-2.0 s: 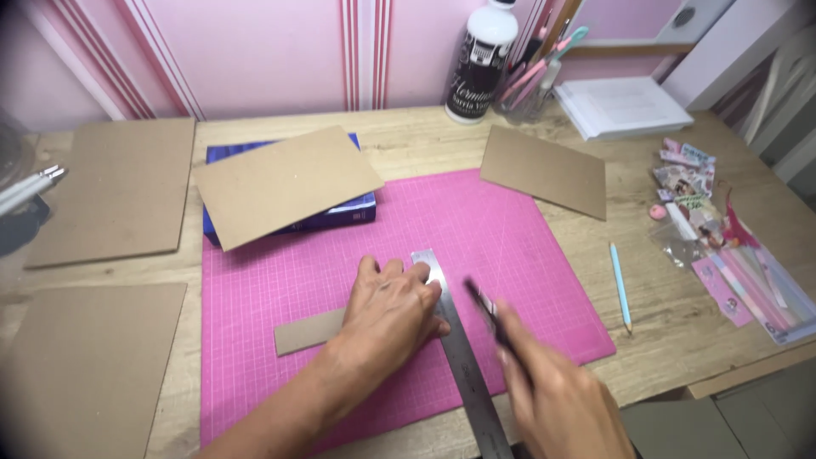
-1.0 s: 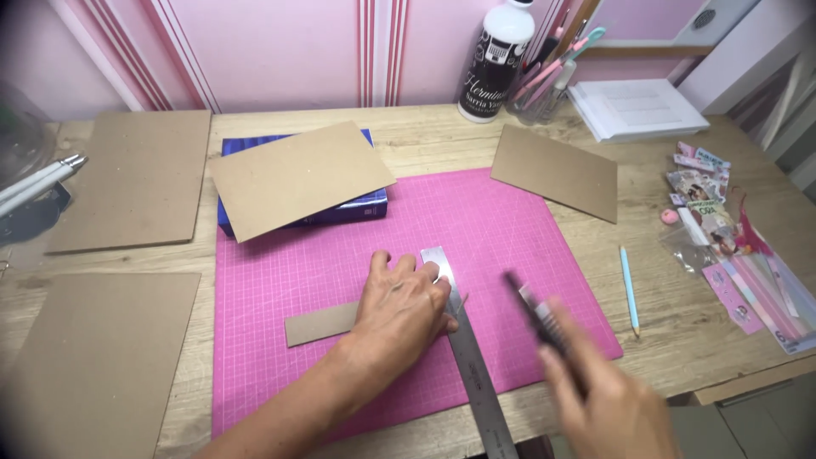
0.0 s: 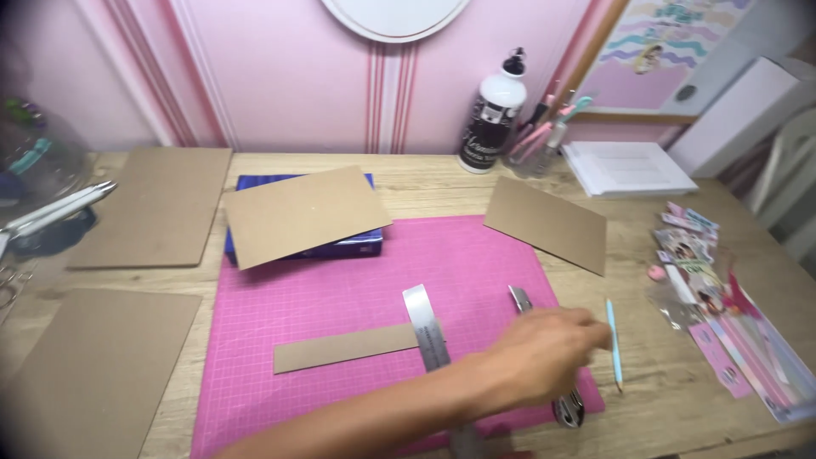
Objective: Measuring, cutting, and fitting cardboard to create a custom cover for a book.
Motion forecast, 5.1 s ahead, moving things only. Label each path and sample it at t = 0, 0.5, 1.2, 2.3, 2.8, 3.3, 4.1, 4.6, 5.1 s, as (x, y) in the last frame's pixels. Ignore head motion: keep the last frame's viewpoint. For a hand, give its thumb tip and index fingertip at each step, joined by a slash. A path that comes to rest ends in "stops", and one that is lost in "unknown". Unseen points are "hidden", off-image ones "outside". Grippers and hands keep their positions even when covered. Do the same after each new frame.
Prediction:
steel ruler: (485, 372) (506, 344) (450, 342) stops
narrow cardboard strip: (347, 347) (374, 366) (329, 261) (341, 335) (336, 336) (337, 335) (346, 305) (299, 223) (306, 260)
cardboard cover panel: (306, 215) (306, 215) (309, 220) (354, 317) (344, 303) (342, 300) (342, 253) (296, 194) (244, 205)
cardboard cover panel: (548, 224) (548, 224) (548, 224) (548, 224) (548, 224) (548, 224) (541, 226) (551, 222) (397, 175)
left hand: (572, 357)/(602, 340) (348, 380)/(340, 356) (254, 263)/(198, 217) (258, 356)/(250, 312) (268, 354)/(251, 319) (266, 352)/(251, 315) (281, 295)/(273, 268) (258, 233)/(244, 214) (251, 274)/(256, 260)

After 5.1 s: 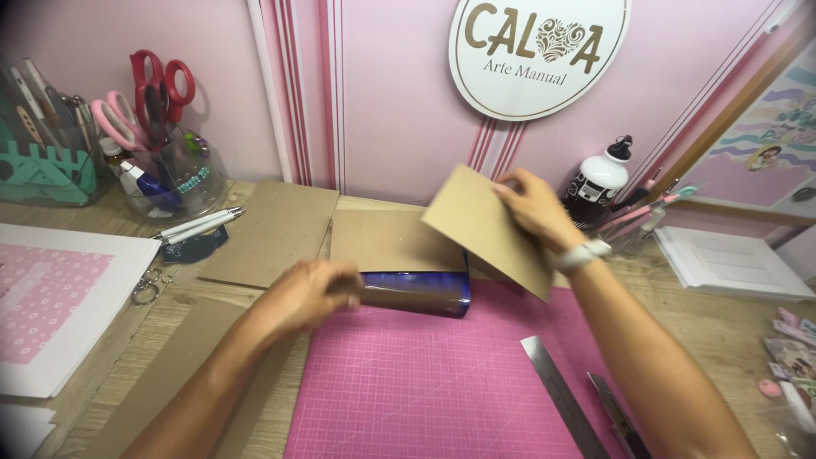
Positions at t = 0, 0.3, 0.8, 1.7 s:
narrow cardboard strip: (402, 300) (407, 309) (429, 304) (435, 303)
cardboard cover panel: (491, 231) (423, 245) (429, 241) (429, 241)
left hand: (355, 305)/(359, 292) (364, 316)/(365, 303) (407, 297)/(413, 293) (405, 291)/(410, 297)
right hand: (493, 188)/(493, 182) (420, 206)/(419, 197) (461, 311)/(454, 298) (469, 311)/(469, 294)

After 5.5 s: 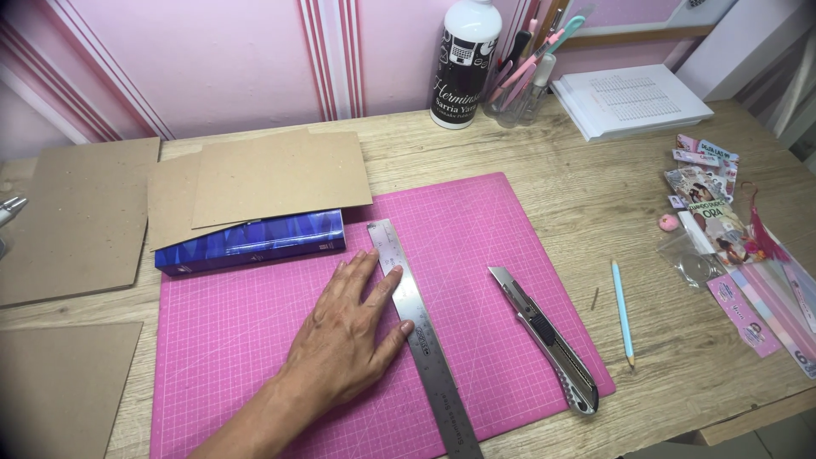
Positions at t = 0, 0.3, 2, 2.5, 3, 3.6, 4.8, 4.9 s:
steel ruler: (426, 342) (424, 342) (427, 345) (419, 371) (412, 384) stops
utility knife: (548, 339) (548, 339) (548, 339) (493, 285) (406, 254) (416, 303) (404, 254) (400, 255)
left hand: (411, 324)/(399, 269) (412, 325)/(400, 268) (438, 358)/(406, 260) (419, 377)/(389, 246) (388, 329)/(388, 252) (421, 365)/(392, 250) (413, 349)/(389, 255) (421, 366)/(389, 256)

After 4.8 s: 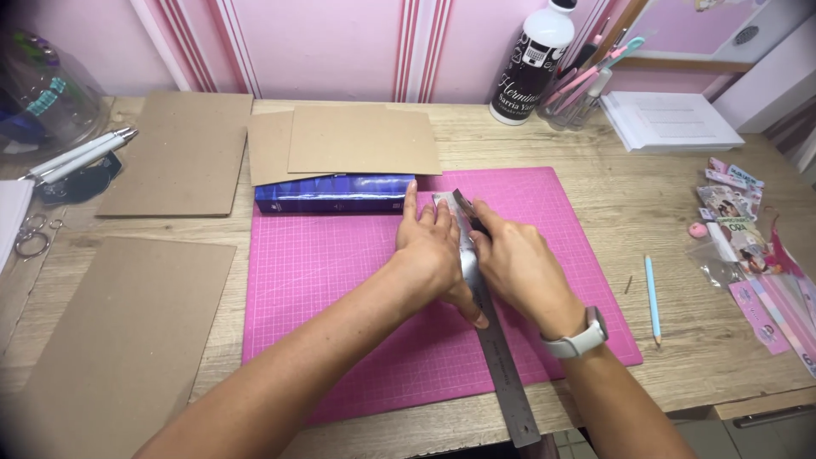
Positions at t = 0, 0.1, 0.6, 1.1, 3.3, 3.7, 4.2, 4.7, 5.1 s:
steel ruler: (485, 321) (485, 321) (485, 322) (495, 325) (599, 253) (585, 256) stops
utility knife: (474, 221) (473, 220) (537, 397) (562, 321) (546, 316) stops
narrow cardboard strip: hidden hidden hidden hidden (471, 270) (457, 245) (472, 274) (478, 287) (453, 330)
long thin cardboard sliver: hidden hidden (481, 256) (496, 298) hidden hidden hidden hidden hidden
left hand: (477, 302)/(459, 221) (484, 317)/(457, 223) (487, 327)/(457, 218) (478, 255)/(486, 255) unknown
right hand: (472, 234)/(470, 204) (473, 237)/(469, 207) (554, 431)/(551, 380) (575, 323)/(579, 306) (606, 293)/(603, 269) (456, 296)/(459, 248) (462, 315)/(472, 259) (475, 326)/(491, 269) (460, 349)/(461, 296)

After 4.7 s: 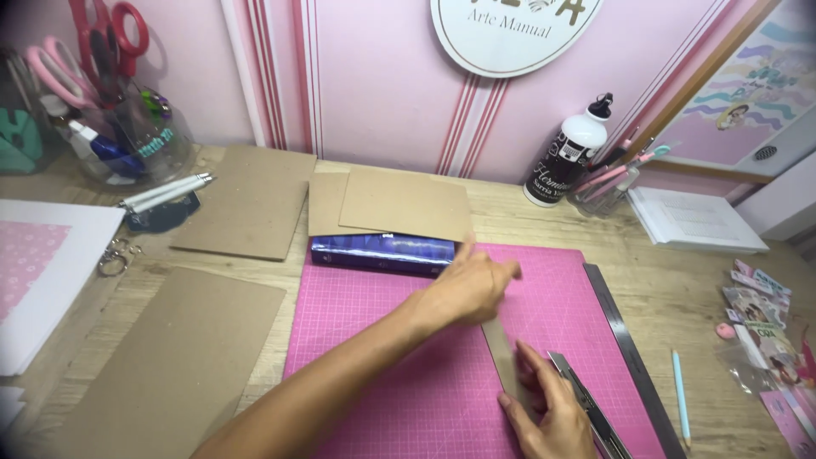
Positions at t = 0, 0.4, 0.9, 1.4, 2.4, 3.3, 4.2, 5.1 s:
narrow cardboard strip: (502, 357) (477, 398) (460, 408) (406, 273) (407, 270) (407, 268) (418, 310) (497, 299)
cardboard cover panel: (326, 204) (326, 204) (326, 204) (326, 204) (326, 204) (326, 204) (426, 204) (502, 303)
cardboard cover panel: (405, 205) (405, 205) (405, 205) (405, 205) (405, 205) (405, 205) (428, 200) (499, 296)
left hand: (489, 291)/(514, 285) (462, 414)/(461, 384) (426, 427)/(424, 405) (379, 277)/(382, 261) (381, 256)/(385, 262) (386, 263)/(384, 260) (350, 214)/(330, 139) (454, 287)/(445, 280)
right hand: (501, 397)/(520, 340) (485, 419)/(489, 364) (492, 431)/(476, 395) (442, 277)/(433, 274) (436, 263)/(431, 265) (442, 266)/(434, 268) (464, 207)/(474, 191) (579, 279)/(560, 266)

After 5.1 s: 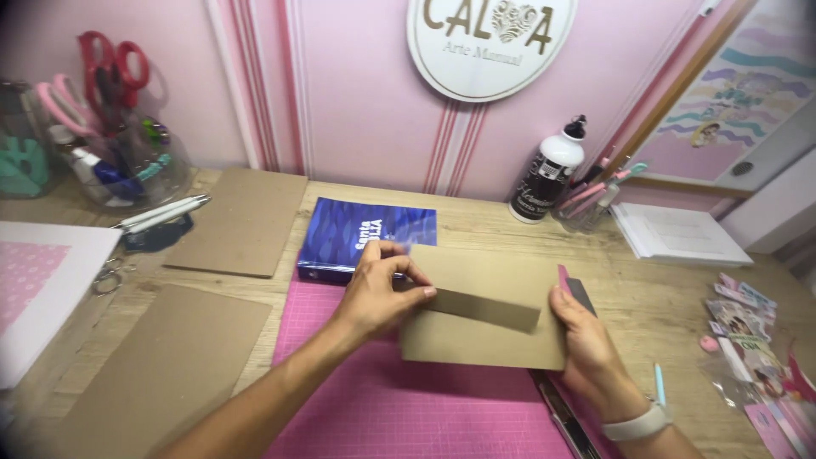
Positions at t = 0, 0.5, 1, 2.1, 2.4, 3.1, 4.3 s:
narrow cardboard strip: (474, 307) (534, 250) (493, 222) (441, 202) (424, 197) (437, 204) (437, 204)
cardboard cover panel: (482, 312) (535, 254) (499, 230) (441, 222) (418, 219) (439, 226) (439, 226)
cardboard cover panel: (482, 306) (534, 252) (502, 225) (442, 216) (427, 212) (439, 218) (439, 218)
blue Bible: (363, 238) (363, 238) (372, 243) (335, 344) (371, 370) (460, 328) (486, 321)
left hand: (433, 296)/(424, 289) (442, 280)/(406, 213) (337, 224)/(309, 217) (275, 308)/(253, 273) (302, 353)/(284, 300) (383, 310)/(355, 274) outside/(122, 446)
right hand: (556, 288)/(540, 276) (574, 256)/(576, 259) (530, 223)/(548, 223) (477, 202)/(502, 191) (429, 232)/(427, 204) (524, 328)/(514, 319) (256, 183)/(293, 181)

